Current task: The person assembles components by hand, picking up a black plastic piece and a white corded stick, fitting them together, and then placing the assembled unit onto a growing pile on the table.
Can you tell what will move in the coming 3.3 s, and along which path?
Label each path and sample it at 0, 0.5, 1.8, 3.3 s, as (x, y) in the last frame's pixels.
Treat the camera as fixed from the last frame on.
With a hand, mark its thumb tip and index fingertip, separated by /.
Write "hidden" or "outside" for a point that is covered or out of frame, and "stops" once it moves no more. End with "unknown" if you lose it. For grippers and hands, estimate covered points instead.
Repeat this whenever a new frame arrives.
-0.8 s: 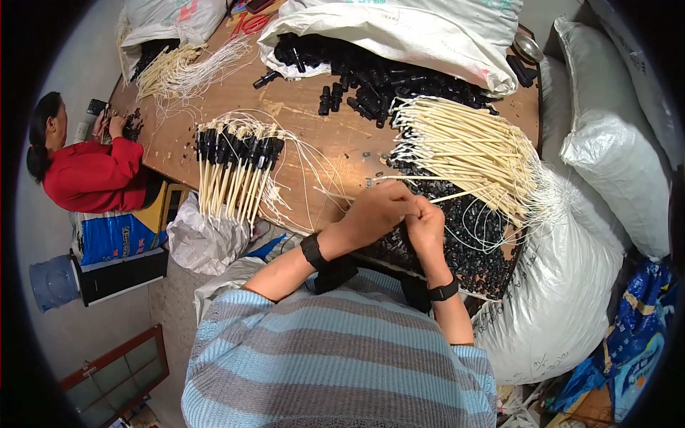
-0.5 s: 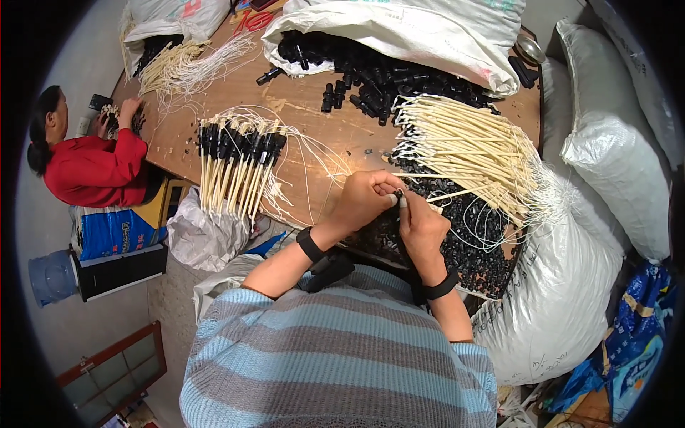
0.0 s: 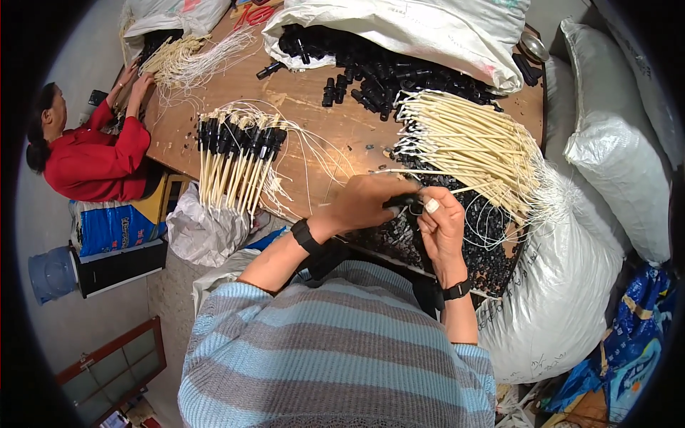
cream stick with white cord: (332, 186) (324, 192) (400, 163) (400, 172)
black plastic tube: (329, 92) (329, 92) (344, 136) (376, 178)
left hand: (392, 210)/(412, 189) (383, 200)/(387, 195) (339, 138)/(346, 126) (372, 189)/(383, 174)
right hand: (423, 198)/(420, 191) (394, 200)/(408, 199) (426, 192)/(424, 179) (402, 199)/(399, 191)

